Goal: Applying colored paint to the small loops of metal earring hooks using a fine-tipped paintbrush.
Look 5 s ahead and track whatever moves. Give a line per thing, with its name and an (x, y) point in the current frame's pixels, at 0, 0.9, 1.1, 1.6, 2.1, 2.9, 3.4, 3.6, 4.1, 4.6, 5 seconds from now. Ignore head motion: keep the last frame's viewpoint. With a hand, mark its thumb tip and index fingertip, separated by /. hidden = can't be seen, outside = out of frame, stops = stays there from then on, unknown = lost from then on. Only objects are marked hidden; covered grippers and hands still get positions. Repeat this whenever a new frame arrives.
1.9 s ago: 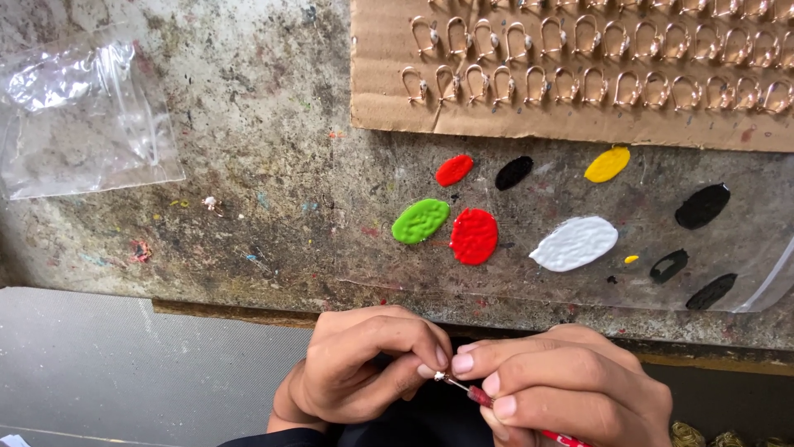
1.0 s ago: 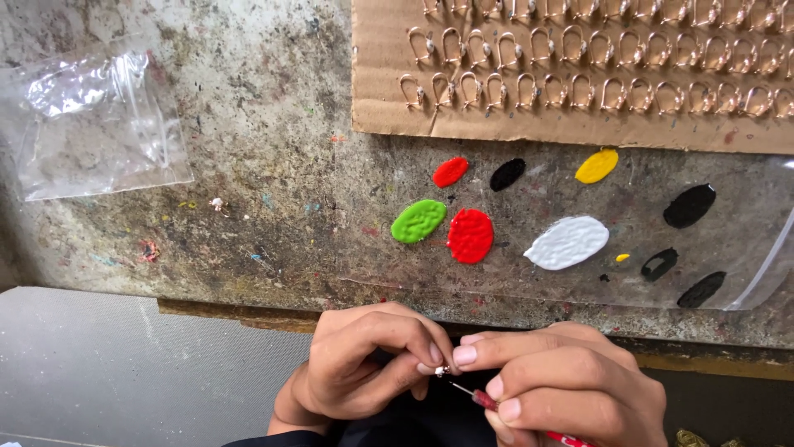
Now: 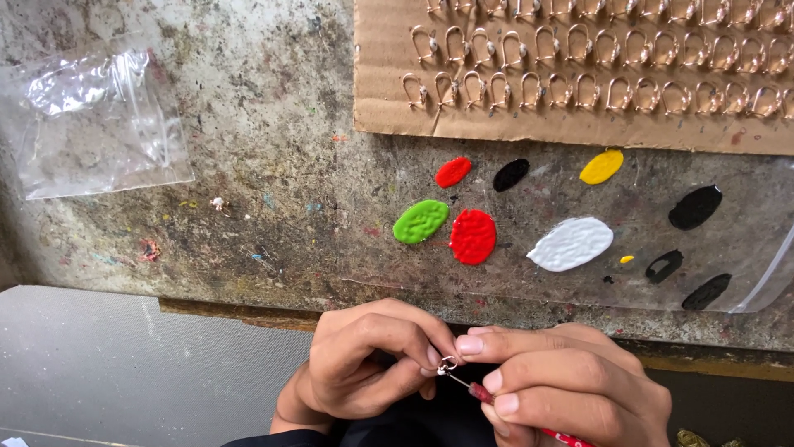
red fine-tipped paintbrush: (535, 426) (536, 427) (550, 431) (558, 431) (558, 436) (548, 438) outside outside outside outside outside
small metal earring hook: (447, 365) (446, 365) (447, 365) (439, 384) (445, 389) (445, 378) (455, 363) (447, 356) (444, 354) (441, 351) (451, 352)
left hand: (430, 354)/(426, 360) (429, 356)/(426, 360) (433, 356)/(428, 362) (439, 379)/(431, 378) (435, 382)/(429, 381) (431, 361)/(434, 359) (445, 355)/(439, 354) (442, 340)/(432, 347) (443, 345)/(433, 347) (437, 339)/(430, 349) (449, 344)/(438, 344)
right hand: (487, 395)/(506, 410) (486, 398)/(507, 410) (502, 411)/(522, 410) (516, 410)/(530, 407) (513, 419)/(528, 410) (499, 419)/(511, 408) (770, 358)/(791, 379) outside (792, 378)/outside (785, 379)/(790, 388) outside

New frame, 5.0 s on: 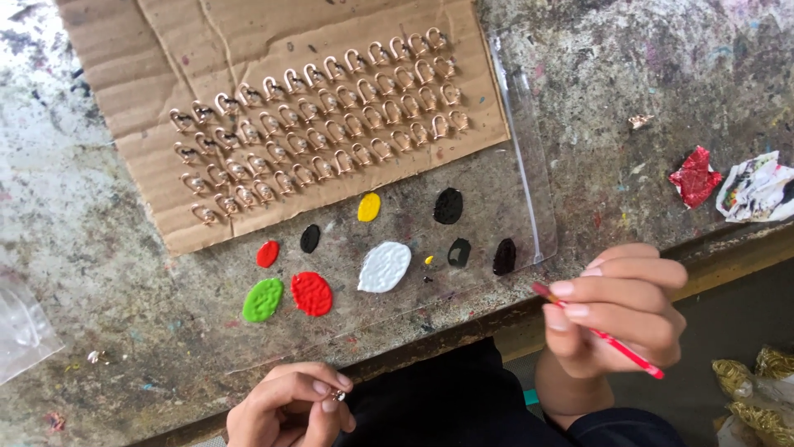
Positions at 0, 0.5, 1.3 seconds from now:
red fine-tipped paintbrush: (593, 328) (405, 440) (368, 424)
small metal earring hook: (337, 395) (318, 413) (312, 405)
left hand: (333, 389)/(325, 393) (305, 407)/(305, 406) (302, 401)/(300, 397)
right hand: (553, 310)/(578, 314) (355, 435)/(367, 433) (333, 421)/(345, 414)

